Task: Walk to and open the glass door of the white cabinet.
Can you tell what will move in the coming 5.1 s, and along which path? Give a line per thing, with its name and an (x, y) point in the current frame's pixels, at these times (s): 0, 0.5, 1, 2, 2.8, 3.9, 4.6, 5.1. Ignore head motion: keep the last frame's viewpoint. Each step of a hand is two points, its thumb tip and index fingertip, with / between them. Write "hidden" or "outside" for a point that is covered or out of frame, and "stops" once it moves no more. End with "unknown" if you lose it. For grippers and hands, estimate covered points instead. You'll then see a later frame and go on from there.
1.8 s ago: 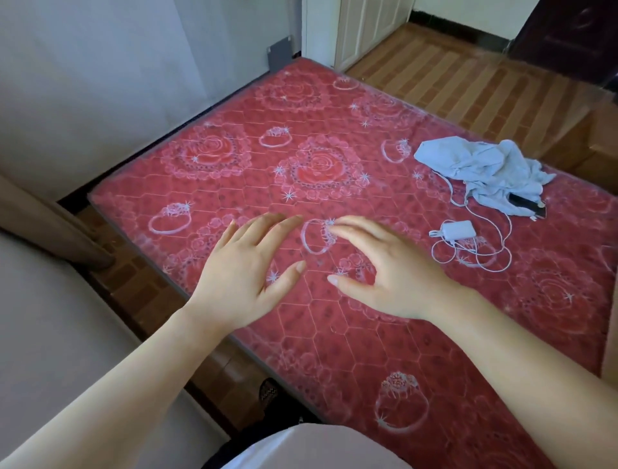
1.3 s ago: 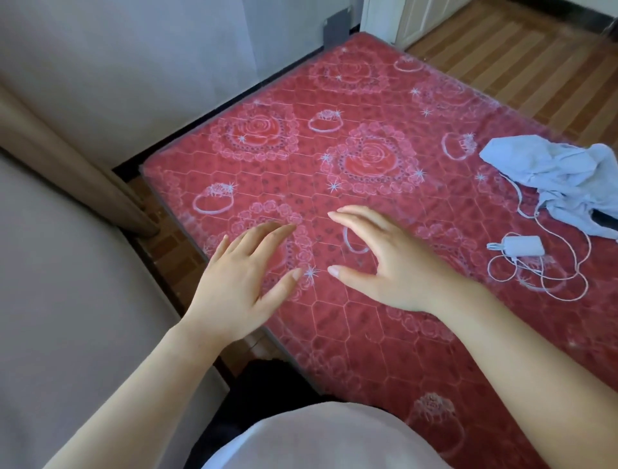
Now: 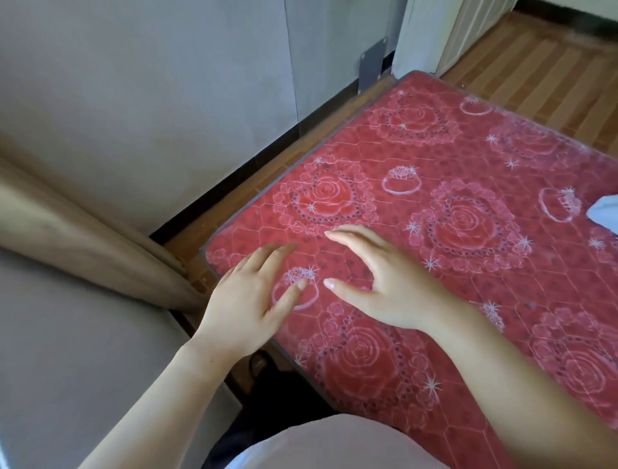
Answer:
left hand: (304, 278)/(298, 242) (197, 148)/(214, 133) (176, 119)/(194, 111) (66, 34)/(94, 37) outside/(174, 1) outside outside outside
right hand: (324, 279)/(321, 229) (205, 164)/(222, 133) (199, 133)/(215, 112) (88, 53)/(108, 42) (166, 18)/(186, 14) outside outside outside

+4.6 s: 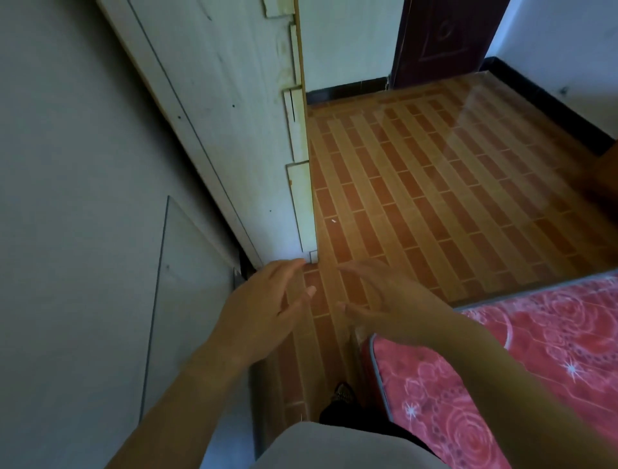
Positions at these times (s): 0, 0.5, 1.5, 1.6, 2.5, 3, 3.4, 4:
left hand: (317, 287)/(311, 255) (323, 171)/(322, 164) (381, 92)/(387, 88) (400, 79)/(405, 75) (428, 17)/(424, 16) outside outside outside
right hand: (336, 301)/(331, 260) (334, 190)/(336, 166) (386, 97)/(395, 87) (403, 84)/(411, 74) (434, 17)/(432, 14) outside outside outside

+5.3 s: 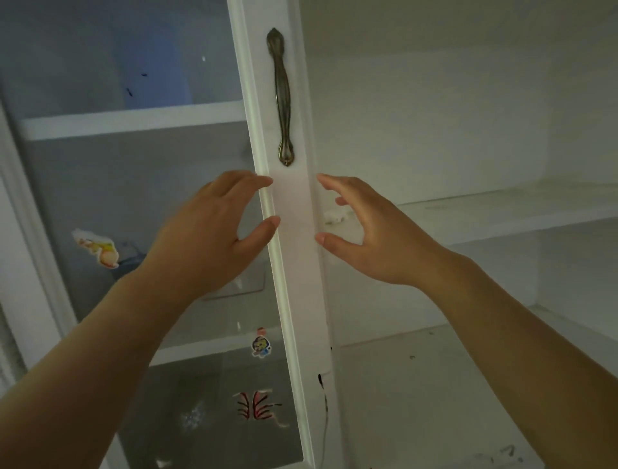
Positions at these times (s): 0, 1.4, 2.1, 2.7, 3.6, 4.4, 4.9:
white-framed glass cabinet door: (159, 193) (159, 193) (190, 76) (176, 60) outside outside hidden
left hand: (280, 215)/(271, 178) (305, 107)/(287, 44) (294, 117)/(286, 45) (286, 102)/(282, 6) outside unknown
right hand: (314, 232)/(316, 172) (318, 152)/(319, 84) (327, 176)/(325, 100) (340, 208)/(332, 121) (247, 294)/(267, 82) (150, 350)/(183, 43) unknown

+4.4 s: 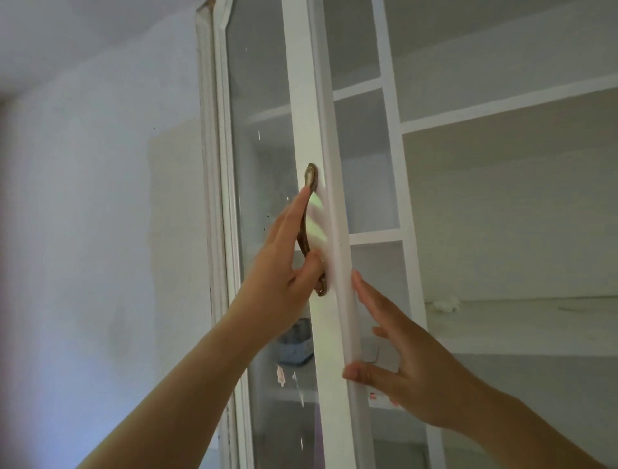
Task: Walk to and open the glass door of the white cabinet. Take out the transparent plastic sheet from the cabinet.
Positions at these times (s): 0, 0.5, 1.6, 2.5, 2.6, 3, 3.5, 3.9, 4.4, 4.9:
white-framed glass cabinet door: (278, 237) (174, 249) (92, 248) (126, 265) stops
left hand: (319, 246)/(313, 185) (155, 256)/(138, 181) outside/(3, 213) outside outside outside outside/(319, 434) (323, 381)/(328, 360) (326, 359)/(329, 342) (334, 354)/(336, 342)
right hand: (338, 370)/(353, 272) (143, 418)/(171, 317) outside outside/(53, 381) outside/(79, 402) outside/(237, 465) outside/(407, 468) (369, 412)/(368, 377) (337, 352)/(340, 335) (345, 356)/(353, 346)

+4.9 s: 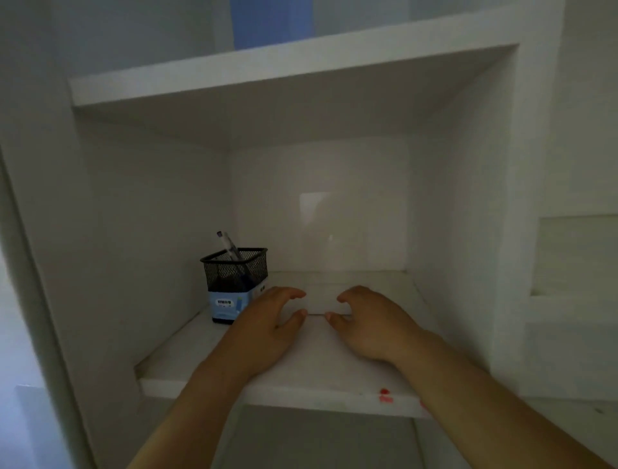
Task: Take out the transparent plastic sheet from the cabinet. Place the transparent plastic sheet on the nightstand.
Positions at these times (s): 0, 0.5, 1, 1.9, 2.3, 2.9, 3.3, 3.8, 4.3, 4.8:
transparent L-shaped plastic sheet: (326, 261) (326, 274) (330, 295) (327, 295) (327, 295) (316, 293) (324, 304) (395, 439) hidden hidden
left hand: (305, 307)/(309, 286) (310, 323)/(319, 298) (313, 363)/(329, 345) (287, 299)/(298, 281) (290, 287)/(278, 253) (292, 290)/(288, 258) (286, 294)/(286, 264) (314, 460)/(283, 389) unknown
right hand: (324, 309)/(334, 289) (337, 338)/(342, 315) (345, 364)/(346, 335) (343, 254)/(353, 208) (321, 229)/(333, 180) (322, 252)/(327, 186) (324, 254)/(333, 186) (337, 331)/(362, 212) unknown

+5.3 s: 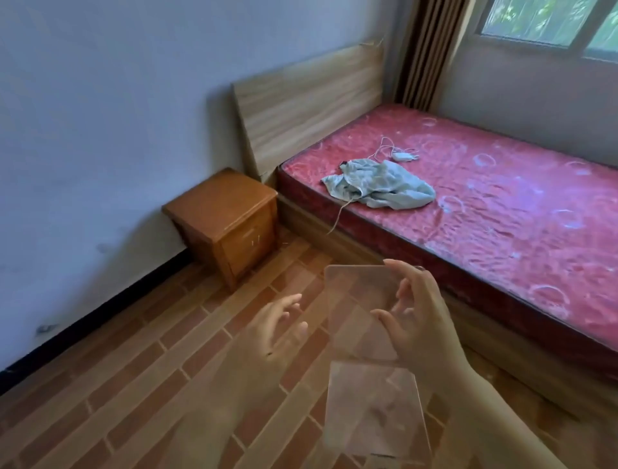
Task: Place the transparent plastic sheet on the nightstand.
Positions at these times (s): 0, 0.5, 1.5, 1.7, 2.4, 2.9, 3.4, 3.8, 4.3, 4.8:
transparent L-shaped plastic sheet: (369, 360) (328, 230) (248, 119) (238, 116) (228, 155) (227, 168) (228, 168) (226, 169) (223, 167) (222, 167)
left hand: (309, 320)/(305, 289) (298, 192)/(295, 182) (220, 92)/(219, 92) (211, 89)/(210, 93) (210, 146)/(205, 144) (221, 173)/(216, 168) (230, 178)/(225, 171) stops
right hand: (372, 313)/(383, 263) (329, 200)/(335, 162) (245, 105)/(242, 80) (234, 104)/(230, 82) (222, 146)/(218, 132) (223, 158)/(221, 145) (235, 168)/(234, 154) (235, 180)/(229, 174) stops

